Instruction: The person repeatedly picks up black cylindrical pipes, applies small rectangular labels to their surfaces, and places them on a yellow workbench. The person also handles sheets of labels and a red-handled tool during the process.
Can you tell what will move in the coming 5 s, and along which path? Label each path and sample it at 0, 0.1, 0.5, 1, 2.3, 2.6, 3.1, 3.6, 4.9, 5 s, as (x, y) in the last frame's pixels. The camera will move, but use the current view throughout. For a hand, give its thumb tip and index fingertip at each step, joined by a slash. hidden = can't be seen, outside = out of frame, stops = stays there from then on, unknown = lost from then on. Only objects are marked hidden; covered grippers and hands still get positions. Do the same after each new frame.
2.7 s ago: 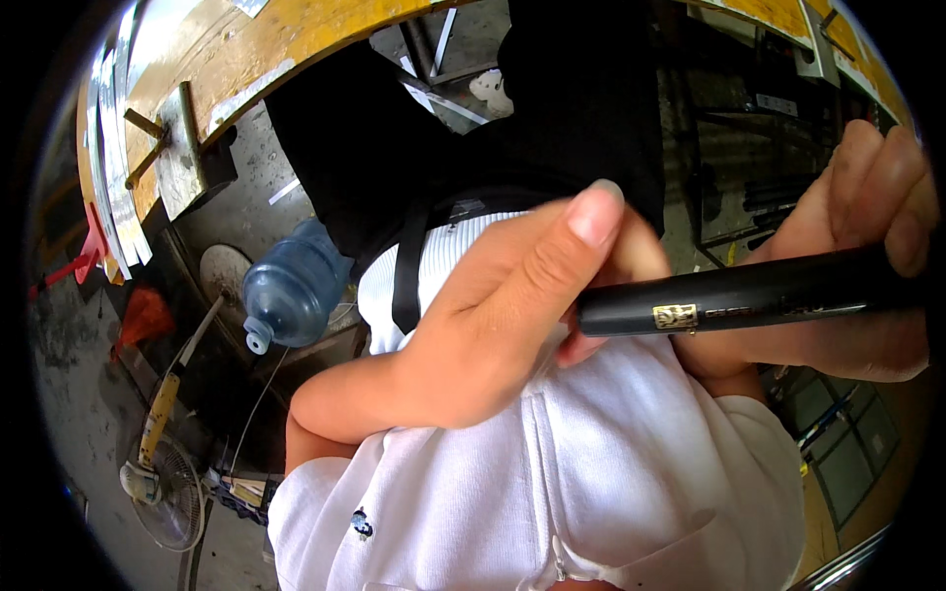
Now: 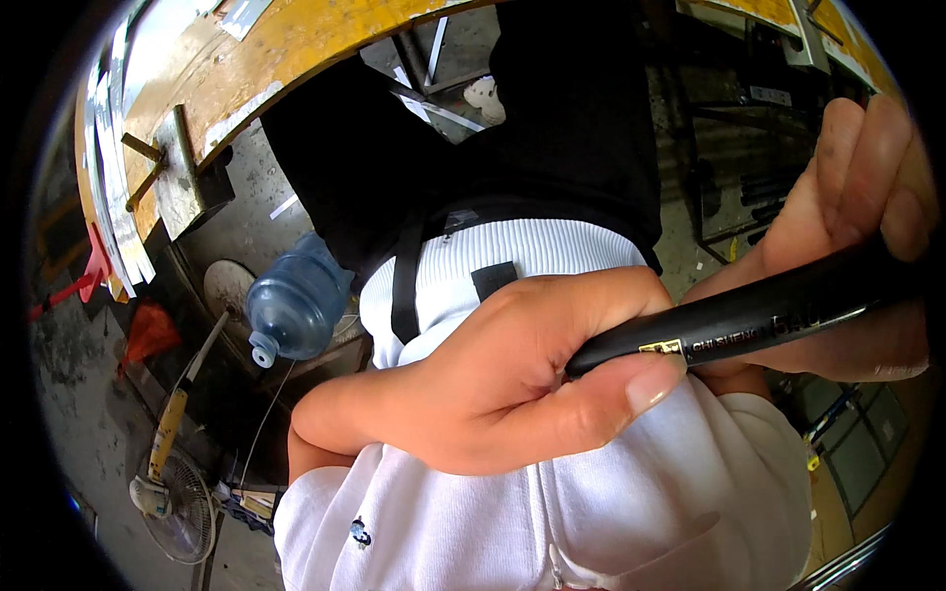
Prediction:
black pipe with gold label: (769, 313) (768, 315) (784, 319) (783, 328) (779, 322) (769, 309) (810, 284) (817, 288) (801, 322) (803, 328)
left hand: (673, 377)/(630, 393) (673, 372)/(628, 395) (671, 354)/(635, 389) (645, 394)/(640, 399) (659, 407)/(638, 371) (652, 418)/(632, 368) (506, 178)/(545, 180) (568, 337)/(595, 236) (720, 381)/(664, 348) (723, 388)/(676, 350)

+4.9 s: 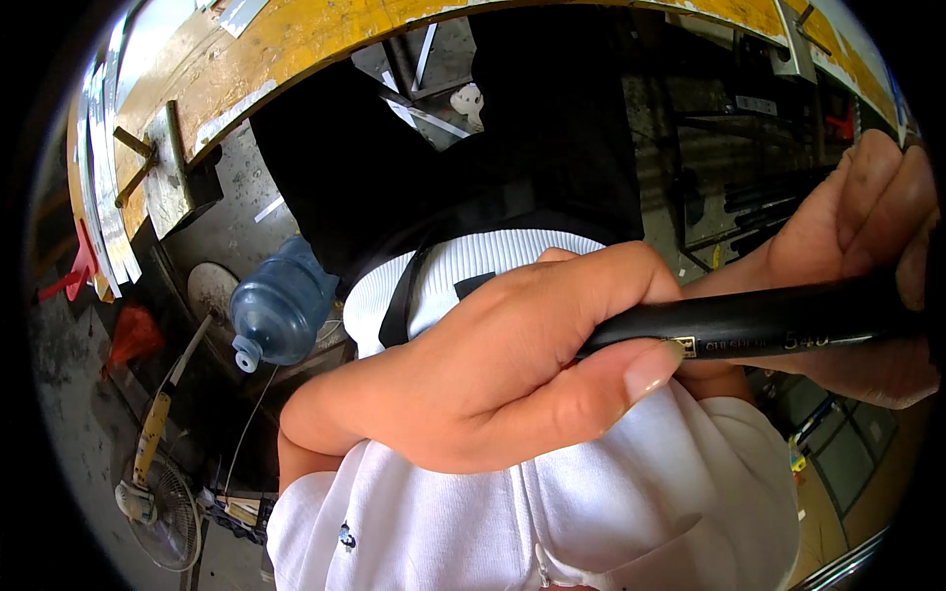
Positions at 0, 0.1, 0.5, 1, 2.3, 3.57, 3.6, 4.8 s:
black pipe with gold label: (783, 321) (786, 326) (781, 319) (784, 315) (773, 355) (764, 344) (764, 343) (541, 159)
left hand: (704, 376)/(647, 349) (708, 382)/(659, 351) (683, 385)/(628, 352) (638, 219)/(648, 353) (652, 407)/(670, 355) (641, 452)/(673, 349) (645, 462)/(672, 357) (191, 354)/(201, 286)

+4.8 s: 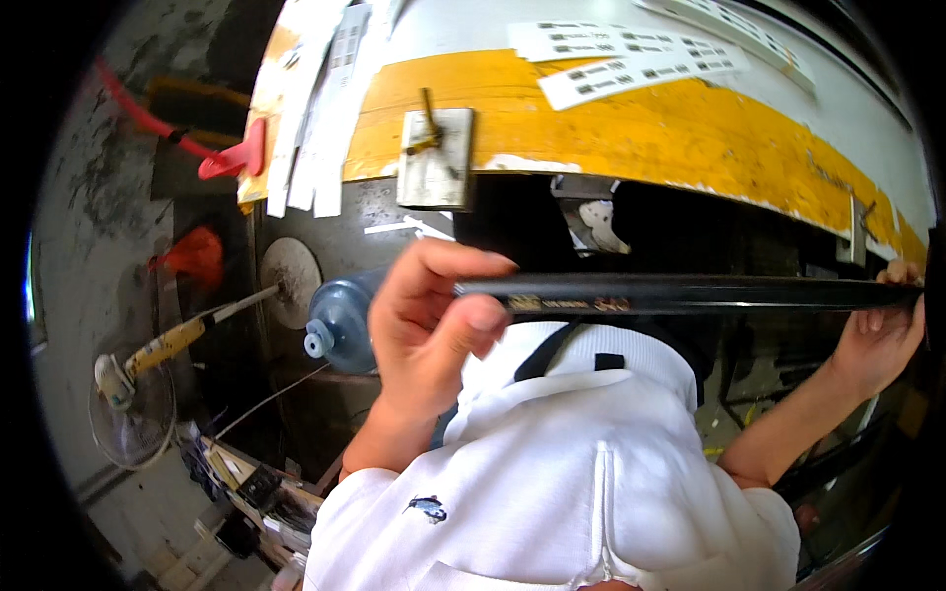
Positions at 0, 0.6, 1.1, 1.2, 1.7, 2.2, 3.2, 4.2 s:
black pipe with gold label: (724, 294) (672, 160) (646, 157) (644, 147) (855, 135) (815, 197) (666, 141) (663, 144)
left hand: (482, 307)/(493, 266) (425, 131)/(423, 104) (432, 132)/(427, 108) (429, 131)/(426, 117) (432, 132)/(429, 119) (429, 137)/(438, 114) (419, 150)/(399, 89) (427, 159)/(423, 127)
right hand: (913, 300)/(902, 264) (846, 215)/(817, 189) (823, 212)/(785, 228) (800, 227)/(776, 268) (836, 249)/(827, 228) (816, 174)/(816, 164) (729, 174)/(718, 115) (728, 174)/(723, 138)

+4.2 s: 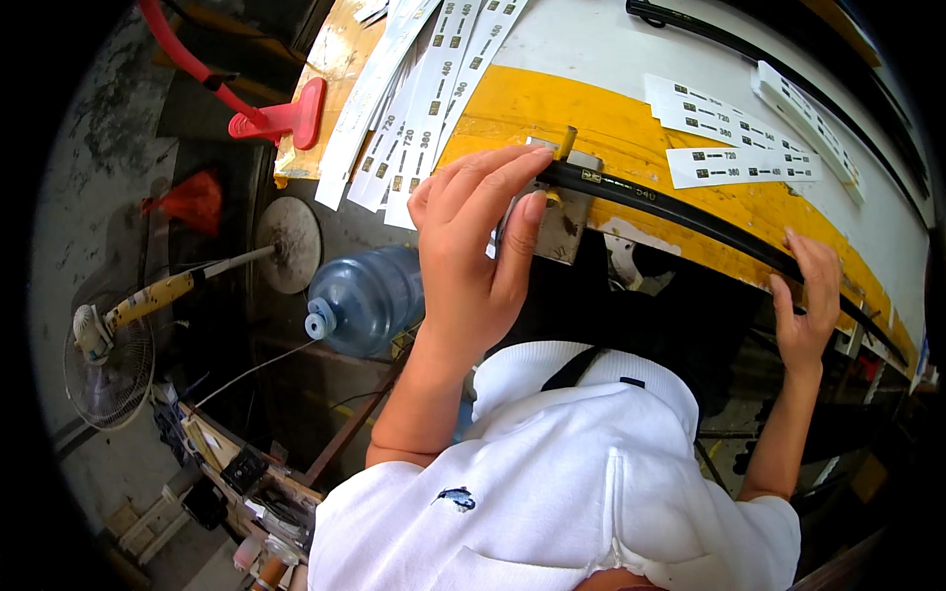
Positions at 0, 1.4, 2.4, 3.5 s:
black pipe with gold label: (746, 244) (740, 226) (748, 243) (763, 256)
small piece of clear label film: hidden (301, 141) (349, 269) (669, 353)
left hand: (538, 199)/(543, 163) (303, 147)/(293, 138) (350, 266)/(315, 275) (642, 354)/(636, 337)
right hand: (778, 269)/(787, 243) (803, 239)/(795, 214) (837, 290)/(827, 260) (682, 376)/(686, 340)

